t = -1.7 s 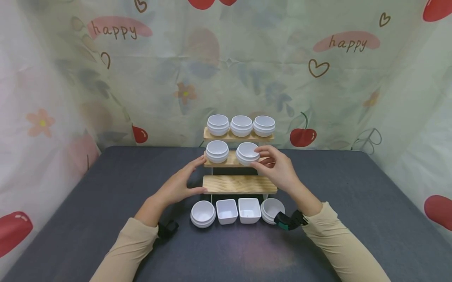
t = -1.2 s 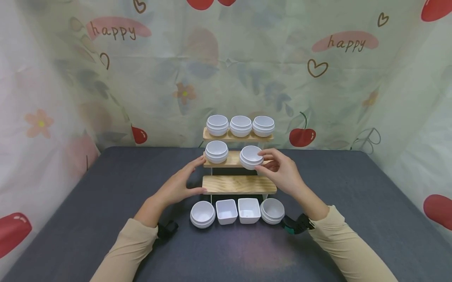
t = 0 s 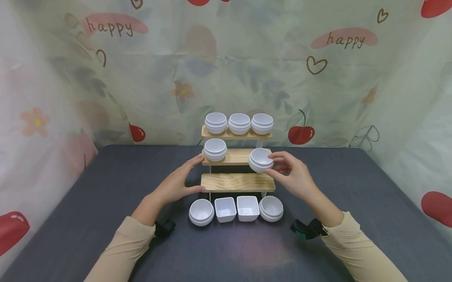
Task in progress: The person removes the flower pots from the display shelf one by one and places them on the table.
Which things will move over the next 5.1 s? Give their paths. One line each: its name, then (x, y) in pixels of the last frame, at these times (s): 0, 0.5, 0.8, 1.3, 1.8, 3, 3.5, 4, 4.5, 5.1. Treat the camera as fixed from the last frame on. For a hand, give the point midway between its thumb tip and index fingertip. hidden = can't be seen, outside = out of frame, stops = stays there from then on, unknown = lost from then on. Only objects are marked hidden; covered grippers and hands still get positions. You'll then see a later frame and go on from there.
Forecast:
round white flower pot: (261, 160) (270, 164) (273, 166) (276, 170) (275, 170) (282, 175) (288, 178) (290, 180) (291, 182) (294, 188)
right hand: (265, 164) (274, 169) (278, 171) (281, 173) (280, 174) (286, 179) (292, 181) (295, 184) (296, 186) (299, 191)

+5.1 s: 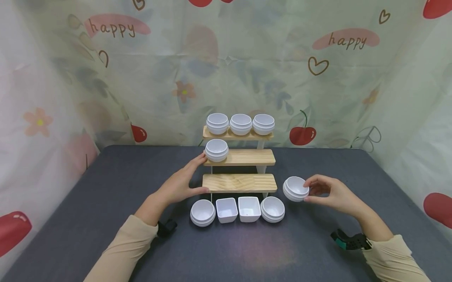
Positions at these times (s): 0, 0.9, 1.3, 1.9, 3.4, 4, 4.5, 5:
round white flower pot: (296, 189) (296, 196) (297, 199) (297, 204) (297, 209) (297, 208) (300, 205) (300, 205)
right hand: (301, 192) (302, 199) (303, 202) (303, 205) (304, 210) (304, 210) (302, 202) (294, 187)

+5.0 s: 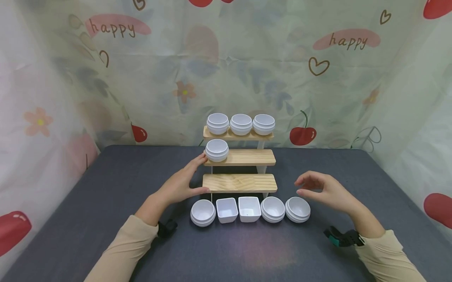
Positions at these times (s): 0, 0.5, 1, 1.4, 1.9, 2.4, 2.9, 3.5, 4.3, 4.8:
right hand: (294, 187) (278, 182) (258, 176) (247, 167) (233, 155) (226, 151) (223, 150) (223, 151) (225, 151) (228, 151)

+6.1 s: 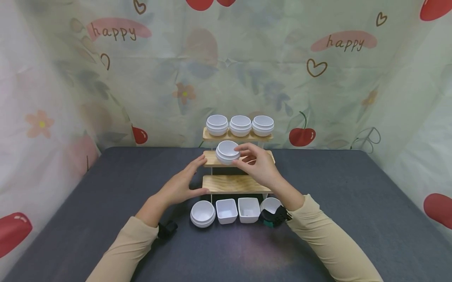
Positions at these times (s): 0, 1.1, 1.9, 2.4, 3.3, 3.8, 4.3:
round white flower pot: (227, 152) (233, 157) (234, 162) (234, 166) (235, 171) (234, 177) (233, 183)
right hand: (233, 156) (239, 161) (240, 165) (241, 170) (241, 175) (241, 180) (240, 186)

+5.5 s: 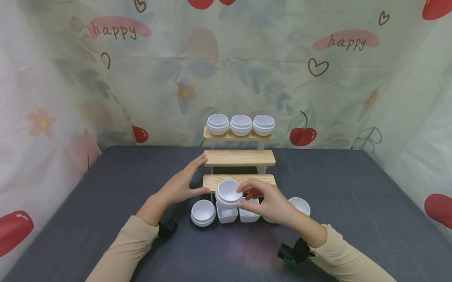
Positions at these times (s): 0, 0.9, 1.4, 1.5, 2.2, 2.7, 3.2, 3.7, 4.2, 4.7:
round white flower pot: (229, 194) (228, 203) (226, 208) (226, 210) (223, 216) (223, 220) (221, 224) (219, 227) (218, 230) (217, 234)
right hand: (237, 197) (235, 204) (235, 210) (235, 211) (233, 218) (232, 221) (231, 225) (230, 228) (229, 231) (227, 234)

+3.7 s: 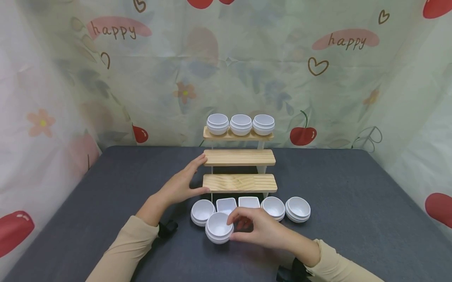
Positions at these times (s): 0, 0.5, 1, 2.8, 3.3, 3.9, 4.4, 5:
round white flower pot: (219, 227) (218, 230) (217, 233) (216, 237) stops
right hand: (230, 228) (229, 231) (227, 234) (225, 237) (225, 238) (226, 238) (226, 238) (227, 228)

